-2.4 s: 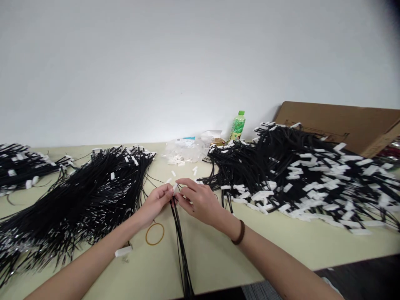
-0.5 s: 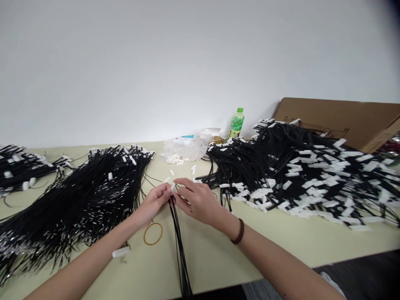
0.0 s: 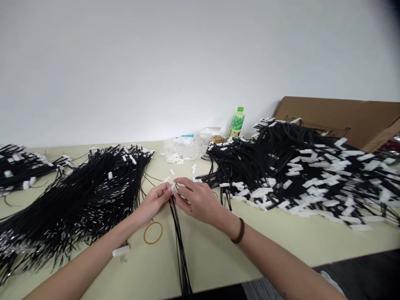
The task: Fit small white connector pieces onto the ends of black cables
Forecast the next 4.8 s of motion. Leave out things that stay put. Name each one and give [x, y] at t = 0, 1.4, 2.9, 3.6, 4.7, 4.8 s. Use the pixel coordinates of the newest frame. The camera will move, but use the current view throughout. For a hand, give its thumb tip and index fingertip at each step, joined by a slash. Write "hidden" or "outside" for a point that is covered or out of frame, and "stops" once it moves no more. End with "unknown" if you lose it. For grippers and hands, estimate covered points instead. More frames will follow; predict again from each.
black cable bundle with white connectors: [177, 230] [176, 227] [172, 224] stops
left hand: [174, 189]/[174, 196] [171, 188]/[172, 196] [170, 186]/[171, 195] [170, 185]/[169, 196] [168, 184]/[170, 189] [167, 183]/[170, 188]

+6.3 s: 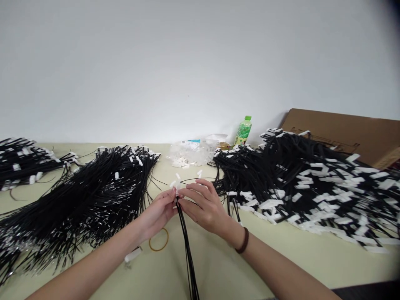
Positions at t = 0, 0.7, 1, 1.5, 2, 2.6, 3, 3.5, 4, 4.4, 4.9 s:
black cable bundle with white connectors: [185, 232] [184, 231] [184, 231] [180, 222] [179, 220] [180, 221] [180, 221] [180, 221] [180, 220] [177, 218] [172, 216]
left hand: [178, 190]/[181, 194] [179, 190]/[181, 194] [178, 190]/[182, 193] [170, 183]/[172, 187] [171, 184]/[172, 189] [174, 185]/[173, 189] [173, 185]/[173, 189] [174, 186]/[174, 191] [175, 185]/[174, 191] [170, 182]/[170, 186] [164, 177]/[164, 183]
right hand: [183, 202]/[180, 203] [183, 204]/[179, 203] [182, 203]/[178, 202] [202, 176]/[197, 176] [210, 175]/[206, 173] [195, 190]/[192, 188] [194, 190]/[191, 189] [191, 193]/[188, 193] [191, 193]/[189, 194] [192, 198]/[193, 204] [198, 188]/[193, 182]

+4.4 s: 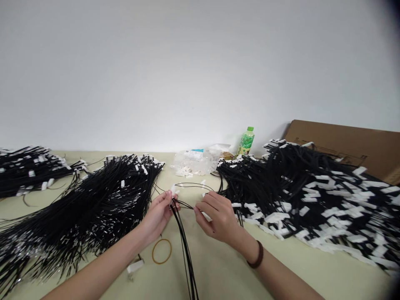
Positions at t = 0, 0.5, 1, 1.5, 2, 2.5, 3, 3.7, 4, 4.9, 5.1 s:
black cable bundle with white connectors: [181, 229] [176, 226] [177, 229] [174, 230] [184, 232] [194, 191] [181, 212] [161, 210] [156, 209] stops
left hand: [175, 191]/[175, 196] [169, 186]/[169, 192] [175, 189]/[174, 195] [167, 186]/[167, 192] [182, 163]/[181, 170] [175, 129]/[177, 134] [167, 171]/[164, 161] [119, 177]/[115, 168] [111, 182]/[105, 178] [127, 166]/[122, 172] [112, 145]/[121, 163]
right hand: [197, 208]/[198, 215] [202, 199]/[198, 192] [194, 197]/[188, 201] [207, 201]/[203, 206] [207, 202]/[195, 182] [193, 210]/[182, 202] [183, 220]/[188, 196] [156, 215]/[159, 214] [165, 208]/[158, 213] [169, 219]/[164, 224] [168, 219]/[162, 224]

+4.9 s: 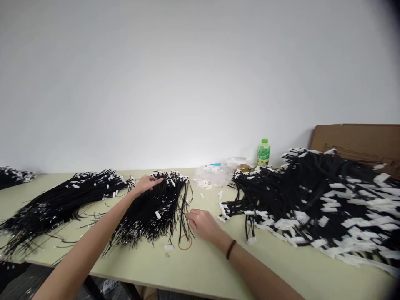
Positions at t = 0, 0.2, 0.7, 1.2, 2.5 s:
left hand: [163, 179]/[159, 183] [154, 165]/[158, 177] [166, 174]/[161, 172] [163, 176]/[161, 175] [126, 85]/[123, 92]

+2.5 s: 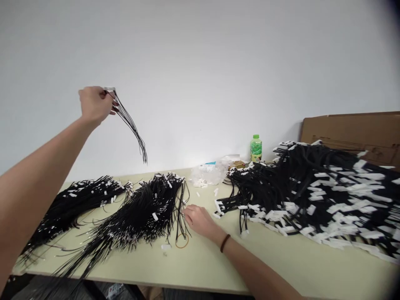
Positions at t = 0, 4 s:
black cable bundle with white connectors: [129, 121] [222, 234]
left hand: [114, 94]/[112, 100] [208, 201]/[208, 200]

